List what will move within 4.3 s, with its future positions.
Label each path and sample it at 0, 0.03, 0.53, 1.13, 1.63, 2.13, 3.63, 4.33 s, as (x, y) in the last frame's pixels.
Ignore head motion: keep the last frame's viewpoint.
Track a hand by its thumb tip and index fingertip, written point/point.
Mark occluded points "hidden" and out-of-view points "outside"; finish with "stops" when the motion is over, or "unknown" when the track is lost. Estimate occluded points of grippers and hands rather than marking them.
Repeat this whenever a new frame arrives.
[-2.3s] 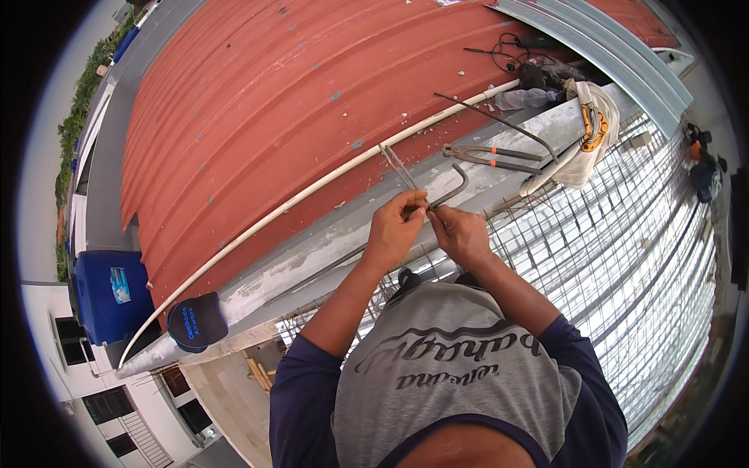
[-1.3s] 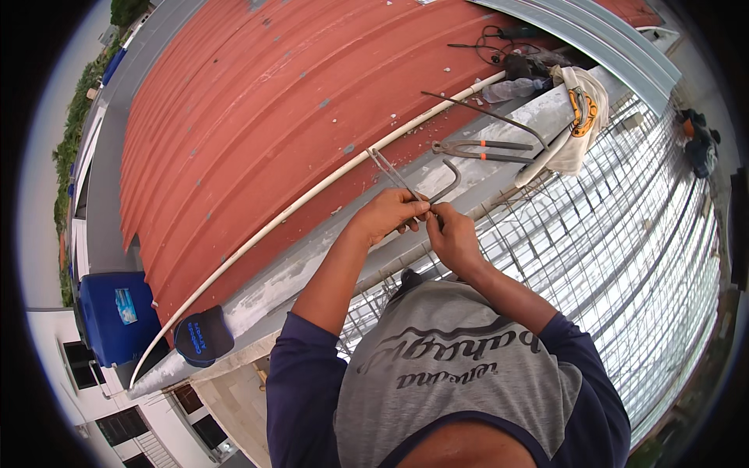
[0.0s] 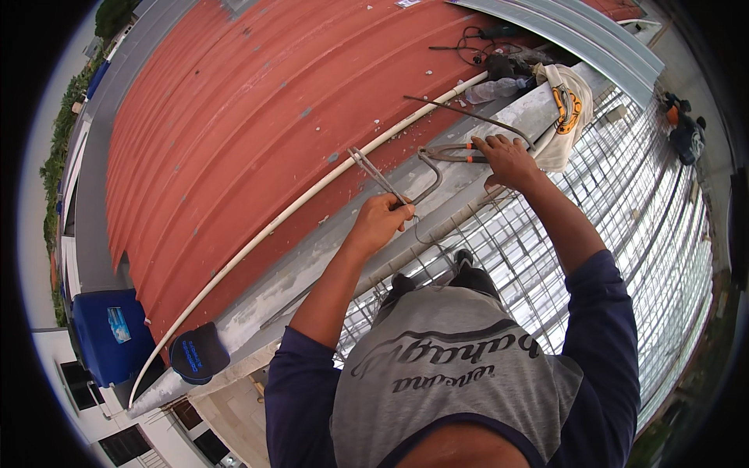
pincers with orange and black handles: (462, 152) (463, 152) (476, 217) (457, 235) (459, 235) (452, 255) (459, 228) (465, 207)
hooked steel rebar: (357, 243) (357, 243) (358, 250) (428, 196) (430, 193) (432, 195) (430, 197) (427, 188)
right hand: (486, 178)/(477, 138) (487, 177)/(478, 142) (493, 247)/(488, 229) (489, 269)/(480, 225) (490, 258)/(485, 219) (459, 287)/(467, 288) (477, 243)/(475, 205) (480, 209)/(485, 204)

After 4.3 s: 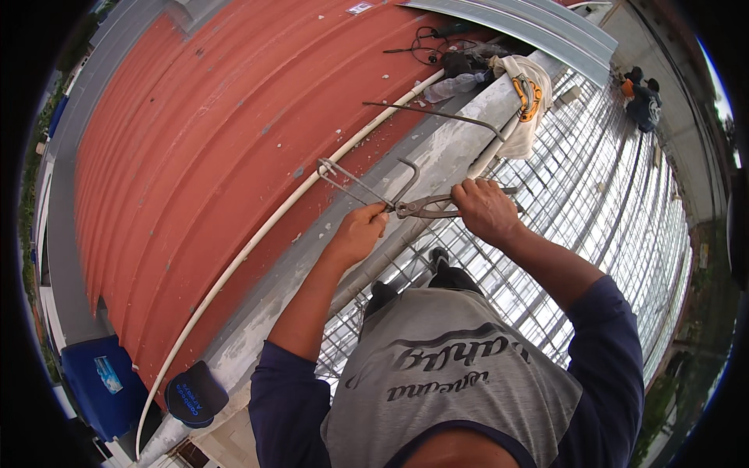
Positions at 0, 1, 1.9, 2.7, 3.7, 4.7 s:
pincers with orange and black handles: (445, 206) (419, 241) (440, 237) (435, 243) (431, 252) (443, 245)
left hand: (385, 208)/(386, 214) (391, 199)/(396, 218) (401, 201)/(400, 219) (398, 200)/(399, 220) (395, 199)/(400, 219) (393, 195)/(396, 215)
right hand: (458, 205)/(463, 200) (423, 262)/(431, 261) (459, 260)/(462, 234) (444, 273)/(460, 252) (429, 267)/(429, 273) (461, 257)/(453, 246)

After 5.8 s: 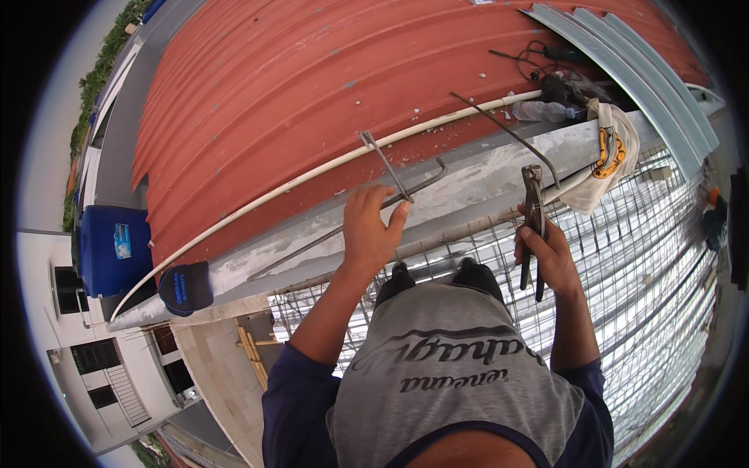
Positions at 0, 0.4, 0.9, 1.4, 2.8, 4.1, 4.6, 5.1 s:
pincers with orange and black handles: (534, 225) (508, 197) (515, 222) (499, 168) (502, 184) stops
hooked steel rebar: (335, 232) (354, 215) stops
hooked steel rebar: (509, 130) (509, 130) (509, 130) (509, 130) (509, 130) (505, 128) (518, 126) (547, 108)
thin tie wire: hidden (474, 223) (456, 169) (389, 118) (496, 250) hidden hidden hidden
left hand: (415, 214)/(399, 197) (463, 233)/(459, 230) (360, 151)/(369, 166) (292, 147)/(313, 159) (474, 270)/(487, 239) (371, 231)/(375, 214) (367, 217)/(369, 198) (520, 159)/(528, 84)
right hand: (525, 228)/(517, 212) (488, 223)/(494, 192) (519, 266)/(490, 223) (496, 193)/(510, 163) (508, 253)/(493, 279) (546, 167)/(550, 166) (581, 156)/(575, 167) (675, 226)/(661, 212)

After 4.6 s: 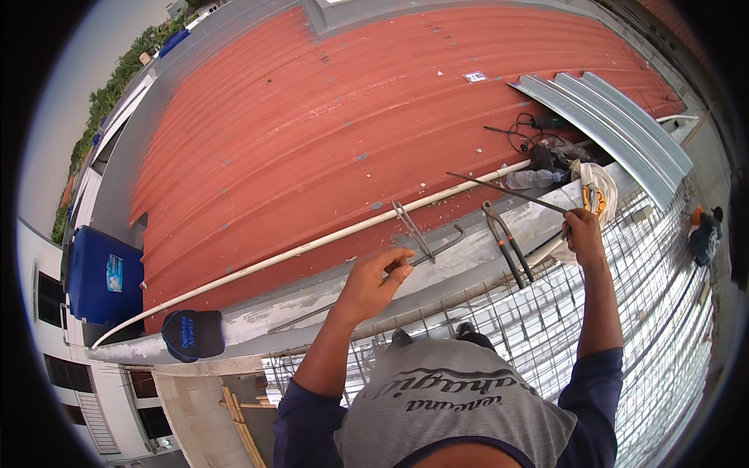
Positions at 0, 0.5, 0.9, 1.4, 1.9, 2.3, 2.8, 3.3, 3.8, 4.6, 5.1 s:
rectangular steel stirrup: (413, 230) (413, 230) (413, 230) (413, 230) (413, 230) (420, 239) (438, 252) (432, 241) (399, 242) stops
hooked steel rebar: (419, 260) (419, 260) (419, 260) (419, 260) (351, 284) (364, 292) (439, 295) (442, 280) (405, 286) (396, 286) (397, 283)
hooked steel rebar: (517, 194) (553, 179) (397, 238) (289, 291) (299, 290) (309, 293) (344, 283) (369, 277) (350, 306) (352, 294) (352, 285)
left hand: (410, 269)/(410, 254) (534, 215)/(540, 165) (492, 240)/(494, 216) (325, 258)/(322, 249) (340, 254)/(339, 246) (354, 258)/(353, 251) (398, 248)/(397, 242) (390, 257)/(394, 262) (372, 256)/(383, 254) (375, 245)/(382, 246) (380, 235)/(382, 245)
right hand: (569, 212)/(565, 221) (644, 240)/(633, 236) (615, 234)/(594, 235) (497, 350)/(490, 355) (453, 239)/(446, 251) (452, 254)/(448, 269) (471, 262)/(470, 279) (474, 246)/(467, 262) (455, 237)/(447, 254) (447, 236)/(445, 253) (446, 244)/(444, 262)

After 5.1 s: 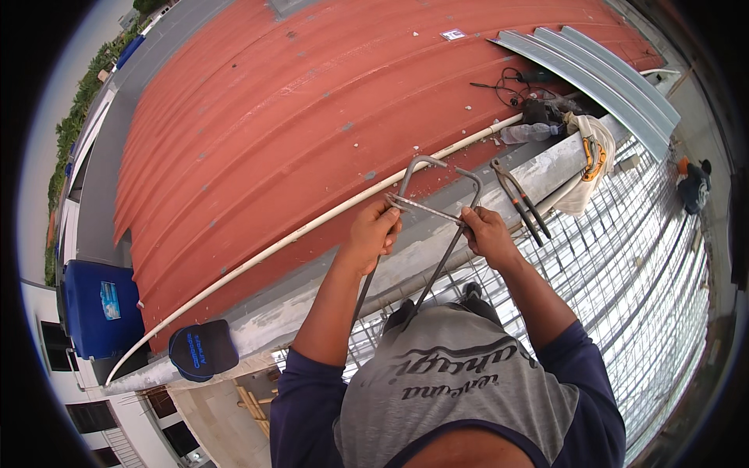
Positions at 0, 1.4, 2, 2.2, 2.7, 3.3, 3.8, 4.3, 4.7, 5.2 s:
rectangular steel stirrup: (426, 211) (372, 195) (372, 200) (372, 199) (381, 196) (383, 192) (382, 188) (381, 188) (389, 188) (379, 186)
hooked steel rebar: (441, 261) (393, 258) (392, 258) (390, 254) (397, 249) (399, 241) (401, 231) stops
hooked steel rebar: (373, 267) (345, 178) (343, 184) (343, 183) (352, 180) (356, 168) (354, 166) (358, 167) stops
thin tie wire: hidden hidden (413, 188) (413, 183) (443, 214) (453, 184) (412, 153) (369, 177) stops
left hand: (396, 207)/(399, 218) (338, 182)/(346, 190) (337, 188)/(344, 197) (337, 189)/(344, 197) (346, 186)/(353, 195) (349, 180)/(357, 187) (347, 178)/(354, 182) (353, 179)/(357, 180) (356, 177)/(362, 177) (356, 177)/(364, 180)
right hand: (465, 208)/(464, 227) (398, 177)/(410, 193) (410, 192)/(422, 188) (411, 196)/(418, 189) (438, 235)/(428, 233) (450, 210)/(440, 206) (418, 166)/(419, 164) (379, 169)/(379, 177) (374, 173)/(366, 177) (379, 178)/(378, 177)

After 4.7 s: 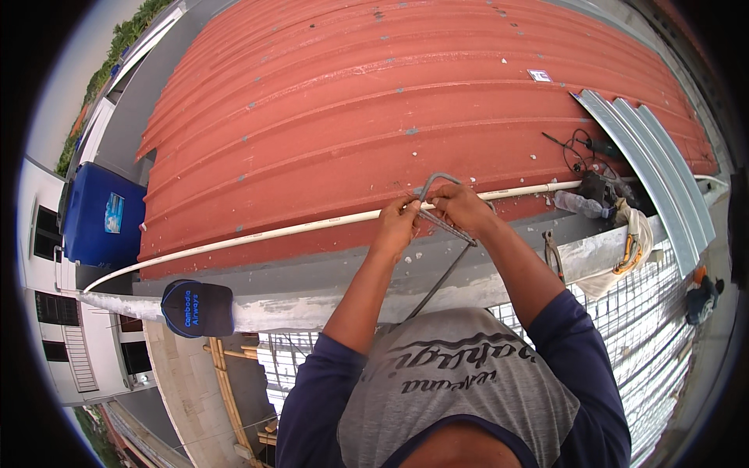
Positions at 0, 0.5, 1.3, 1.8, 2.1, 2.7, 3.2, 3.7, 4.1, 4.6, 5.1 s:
hooked steel rebar: (425, 190) (424, 192) (425, 193) (424, 193) (423, 191) (428, 189) (425, 192) (429, 201) (430, 202) (430, 202) (396, 261)
left hand: (417, 201)/(421, 201) (417, 201)/(422, 206) (415, 201)/(421, 205) (415, 200)/(420, 195) (414, 207)/(418, 195) (416, 214)/(421, 197) (416, 214)/(412, 217) (423, 225)/(416, 221) (422, 225)/(415, 222) (426, 224)/(418, 219) (416, 227)/(428, 222)
right hand: (435, 203)/(424, 203) (438, 210)/(436, 206) (422, 211)/(422, 211) (421, 213)/(424, 217) (422, 214)/(425, 216) (424, 215)/(426, 216) (424, 213)/(427, 218) (428, 217)/(432, 223) stops

